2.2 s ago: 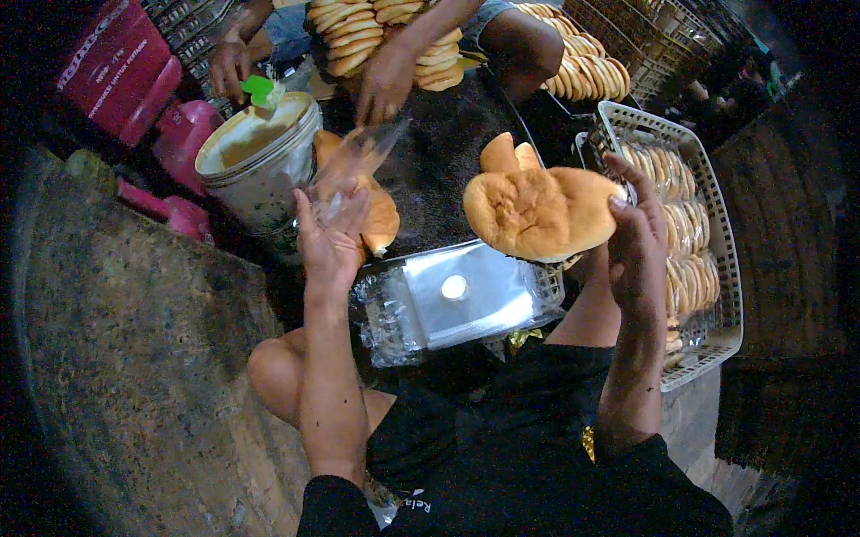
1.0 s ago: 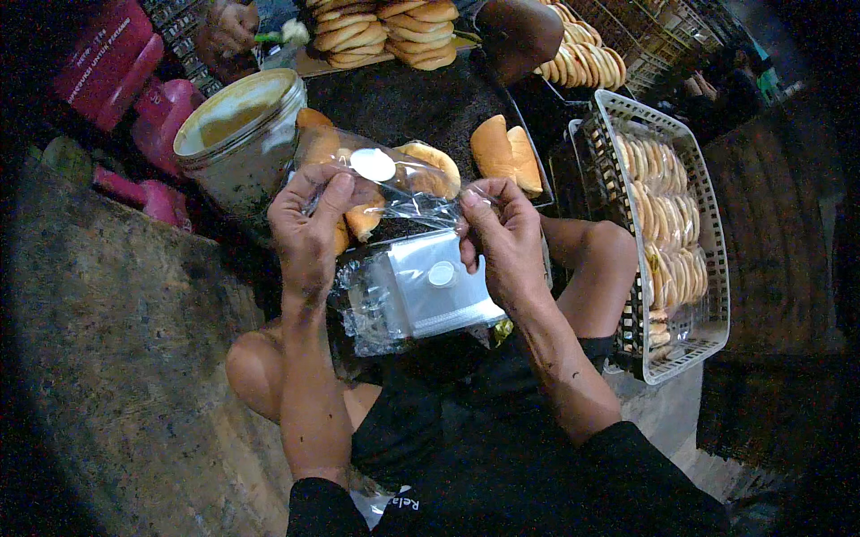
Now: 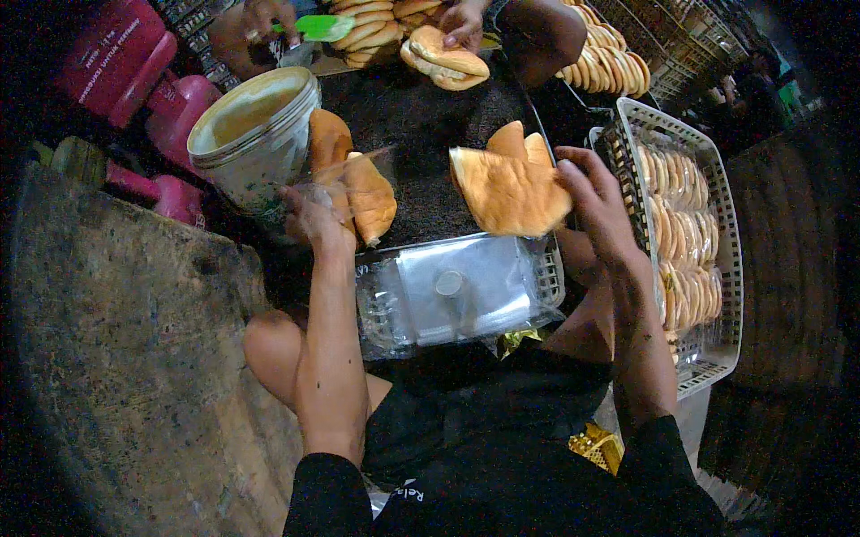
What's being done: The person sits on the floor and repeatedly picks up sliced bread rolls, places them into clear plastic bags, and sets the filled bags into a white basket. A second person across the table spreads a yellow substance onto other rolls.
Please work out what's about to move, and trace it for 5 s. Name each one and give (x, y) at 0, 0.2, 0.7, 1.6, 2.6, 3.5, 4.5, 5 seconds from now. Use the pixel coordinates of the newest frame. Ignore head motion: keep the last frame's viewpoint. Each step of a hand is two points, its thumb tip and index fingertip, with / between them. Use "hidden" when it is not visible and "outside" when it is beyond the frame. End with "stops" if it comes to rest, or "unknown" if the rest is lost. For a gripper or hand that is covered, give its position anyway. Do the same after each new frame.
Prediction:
filled bread roll: (512, 193) (555, 229) (512, 244) (584, 250) (487, 201) (448, 176) (713, 359) (689, 326)
clear plastic bag: (344, 184) (361, 189) (362, 200) (356, 173) (424, 194) (454, 177) (713, 359) (689, 331)
left hand: (290, 188)/(313, 191) (282, 183)/(305, 189) (270, 173)/(300, 181) (268, 173)/(293, 188) (432, 203)/(430, 186) (391, 197)/(419, 168) (432, 212)/(436, 220) (475, 289)/(445, 277)
right hand: (562, 164)/(556, 156) (632, 163)/(598, 158) (605, 157)/(560, 159) (689, 162)/(632, 150) (541, 204)/(557, 167) (496, 248)/(519, 201) (728, 331)/(744, 327) (708, 294)/(727, 307)

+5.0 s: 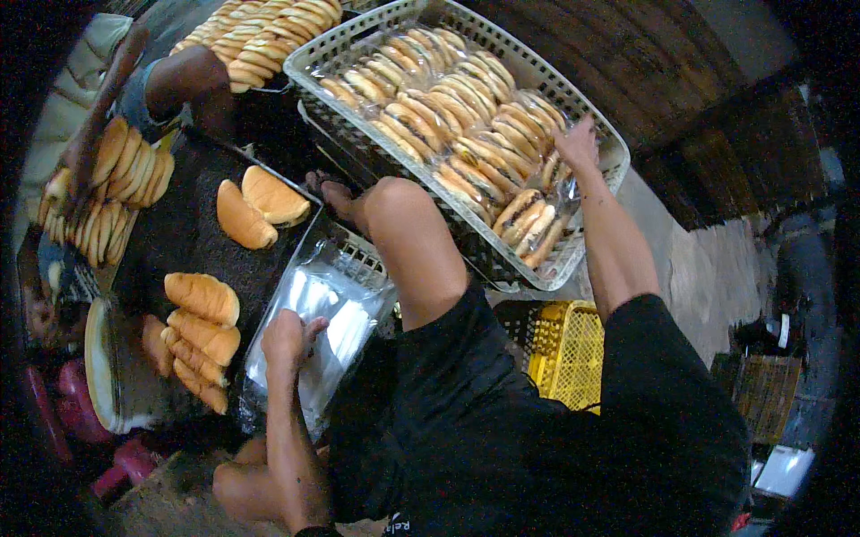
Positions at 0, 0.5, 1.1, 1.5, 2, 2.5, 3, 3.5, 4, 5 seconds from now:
filled bread roll: (555, 169) (528, 216) (528, 216) (528, 216) (528, 216) (528, 216) (528, 216) (528, 216) (528, 216) hidden
clear plastic bag: (558, 173) (528, 216) (528, 216) (528, 216) (528, 216) (528, 216) (528, 216) (528, 216) (528, 216) hidden
filled bread roll: (202, 297) (202, 297) (214, 268) (278, 233) (210, 293) (199, 314) (566, 128) (566, 128) (566, 128) hidden
clear plastic bag: hidden (227, 302) (154, 414) (165, 347) (197, 307) (197, 313) (567, 125) (567, 125) (567, 125) hidden
yellow plastic basket: (570, 354) (570, 354) (570, 354) (570, 354) (570, 354) (570, 354) (570, 354) (626, 300) (705, 96) (471, 78)
clear plastic bag: hidden hidden hidden hidden hidden hidden hidden hidden (240, 292) (229, 324)
left hand: (327, 322)/(300, 334) (235, 319)/(278, 326) (148, 412)/(154, 386) (143, 387)/(154, 345) (168, 367)/(170, 317) (190, 350)/(186, 328) (203, 342)/(210, 334) (320, 327)/(293, 345) (274, 310)/(270, 323) (214, 332)/(215, 330)
right hand: (552, 123)/(585, 116) (245, 280)/(248, 279) (245, 288)/(237, 256) (287, 197)/(262, 171) (226, 274)/(215, 242) (243, 326)/(195, 268) (615, 117)/(641, 112) (578, 266)/(592, 263) (756, 92)/(755, 91) (570, 187)/(580, 152)

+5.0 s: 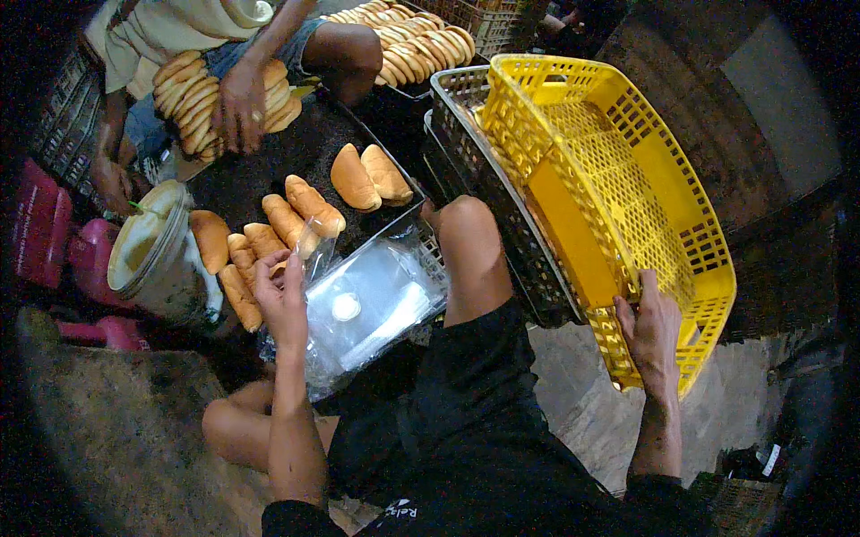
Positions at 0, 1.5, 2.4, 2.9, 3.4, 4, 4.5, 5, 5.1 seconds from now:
yellow plastic basket: (611, 215) (585, 214) (592, 206) stops
filled bread roll: (314, 205) (314, 205) (314, 205) (314, 205) (314, 205) (314, 205) (359, 200) (269, 241) (249, 240)
clear plastic bag: (306, 255) (331, 267) (336, 213) (311, 228) (329, 234) (297, 272) (242, 261) (266, 239) (249, 238)
left hand: (291, 254)/(289, 252) (305, 273)/(326, 264) (265, 246)/(297, 243) (263, 217)/(277, 218) (272, 252)/(293, 253) (239, 259)/(248, 253) (189, 281)/(207, 257) (244, 259)/(246, 233) (225, 265)/(237, 238)
right hand: (618, 303)/(639, 283) (514, 238)/(541, 196) (377, 259)/(373, 253) (380, 266)/(383, 261) (372, 255)/(343, 269) (352, 258)/(357, 260) (396, 187)/(390, 165) (296, 254)/(301, 207) (283, 267)/(277, 233)

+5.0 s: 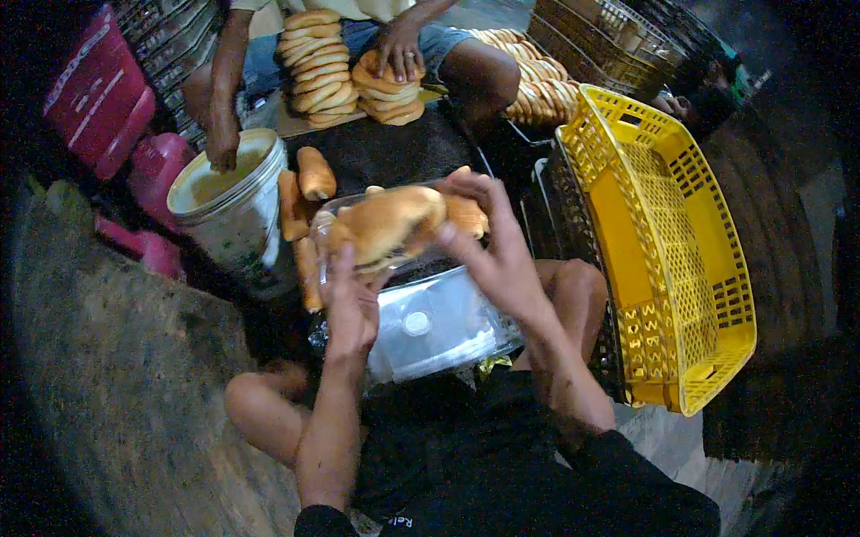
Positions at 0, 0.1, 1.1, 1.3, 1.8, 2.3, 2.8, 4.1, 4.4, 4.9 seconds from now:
filled bread roll: (386, 226) (359, 221) hidden hidden hidden hidden hidden hidden hidden hidden
clear plastic bag: (376, 226) (356, 221) hidden hidden hidden hidden hidden hidden hidden hidden
filled bread roll: (385, 223) (385, 223) (385, 223) (385, 223) (385, 223) (498, 231) (341, 217) hidden hidden hidden
clear plastic bag: hidden hidden hidden (423, 283) (335, 236) (343, 231) (335, 222) hidden hidden hidden
filled bread roll: hidden hidden (376, 85) (376, 85) (376, 85) (376, 85) (376, 85) (376, 85) (376, 85) (480, 214)
clear plastic bag: hidden hidden hidden hidden hidden hidden hidden (402, 235) (348, 251) (323, 239)
left hand: (339, 246)/(336, 225) (313, 249)/(324, 228) (452, 317)/(429, 330) (418, 279)/(422, 302) (277, 239)/(288, 246) (259, 254)/(272, 247) (307, 241)/(326, 220) (344, 250)/(396, 271) (284, 235)/(297, 253) (251, 251)/(270, 237)
right hand: (427, 238)/(437, 194) (403, 252)/(409, 213) (495, 208)/(500, 178) (442, 256)/(444, 245) (405, 247)/(421, 226) (528, 199)/(511, 184) (395, 255)/(402, 211) (436, 249)/(432, 243) (406, 250)/(414, 243) (529, 199)/(514, 181)

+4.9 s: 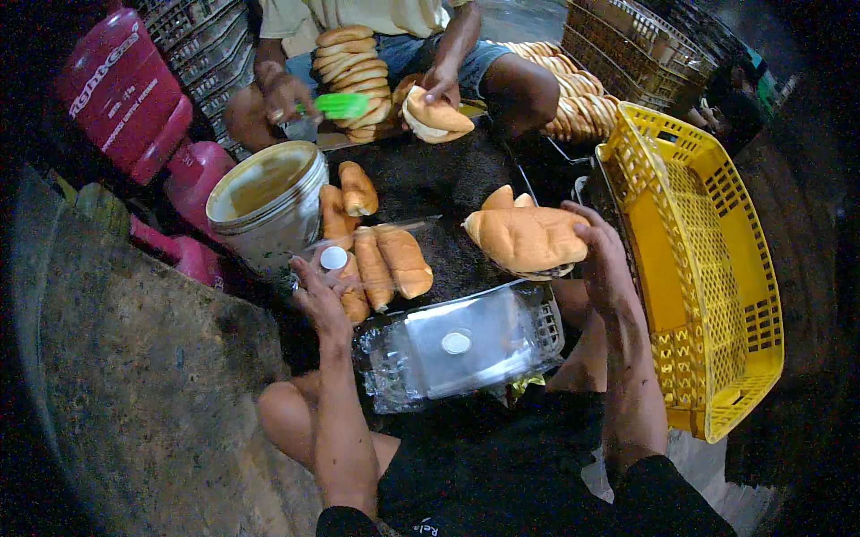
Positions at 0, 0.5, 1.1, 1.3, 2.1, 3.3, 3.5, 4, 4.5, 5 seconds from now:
filled bread roll: (528, 238) (524, 225) (530, 225) (465, 230) (497, 230) (379, 263) (493, 153) (679, 184) stops
clear plastic bag: (370, 251) (376, 249) (345, 238) (382, 223) (354, 236) (377, 264) (490, 152) (679, 184) stops
filled bread roll: (437, 117) (437, 117) (437, 117) (437, 117) (437, 117) (437, 117) (437, 117) (437, 117) (437, 117) (436, 238)
clear plastic bag: hidden hidden hidden hidden hidden hidden hidden hidden (433, 247) (362, 271)
left hand: (297, 259)/(316, 246) (311, 254)/(335, 261) (304, 249)/(330, 257) (337, 254)/(353, 247) (308, 252)/(338, 245) (355, 269)/(369, 260) (426, 257)/(425, 242) (476, 350)/(451, 355) (364, 268)/(426, 275) (295, 254)/(309, 258)
right hand: (576, 224)/(562, 204) (580, 210)/(561, 192) (574, 216)/(572, 202) (499, 243)/(506, 226) (523, 235)/(526, 219) (412, 303)/(398, 228) (534, 164)/(531, 132) (622, 121)/(631, 113) (475, 268)/(470, 266) (439, 271)/(458, 240)

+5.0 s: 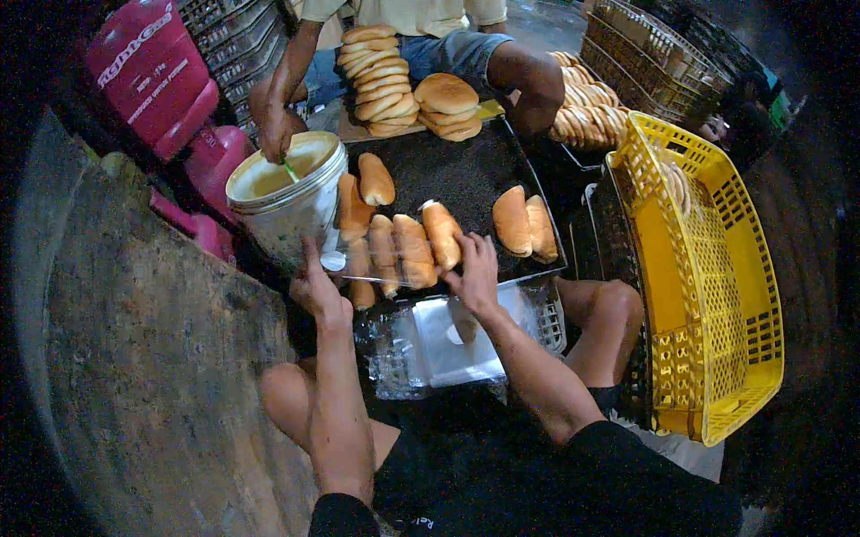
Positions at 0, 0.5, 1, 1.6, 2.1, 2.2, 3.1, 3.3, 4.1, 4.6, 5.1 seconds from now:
filled bread roll: (442, 235) (491, 240) (399, 234) (701, 140) (690, 191) stops
clear plastic bag: (370, 262) (441, 243) (396, 238) (701, 137) (690, 191) stops
filled bread roll: (414, 251) (414, 251) (414, 251) (414, 251) (414, 251) (414, 251) (433, 239) (540, 257) (539, 253) (521, 254) (482, 241)
clear plastic bag: hidden hidden hidden hidden (468, 273) (455, 237) (357, 232) (375, 240) (388, 244) (412, 249) (456, 233)
left hand: (307, 241)/(320, 246) (351, 235)/(367, 222) (358, 250)/(389, 237) (478, 346)/(445, 341) (463, 314)/(443, 331) (443, 285)/(430, 304) (283, 246)/(311, 246) (294, 243)/(329, 233) (295, 243)/(323, 261) (330, 237)/(367, 228) (376, 242)/(394, 216)
right hand: (444, 266)/(464, 237) (536, 226)/(529, 211) (464, 264)/(471, 256) (704, 153)/(719, 125) (531, 193)/(537, 173) (485, 251)/(477, 227) (449, 254)/(452, 243) (588, 234)/(569, 216) (594, 203)/(559, 186) (574, 232)/(554, 207) (536, 232)/(529, 214)

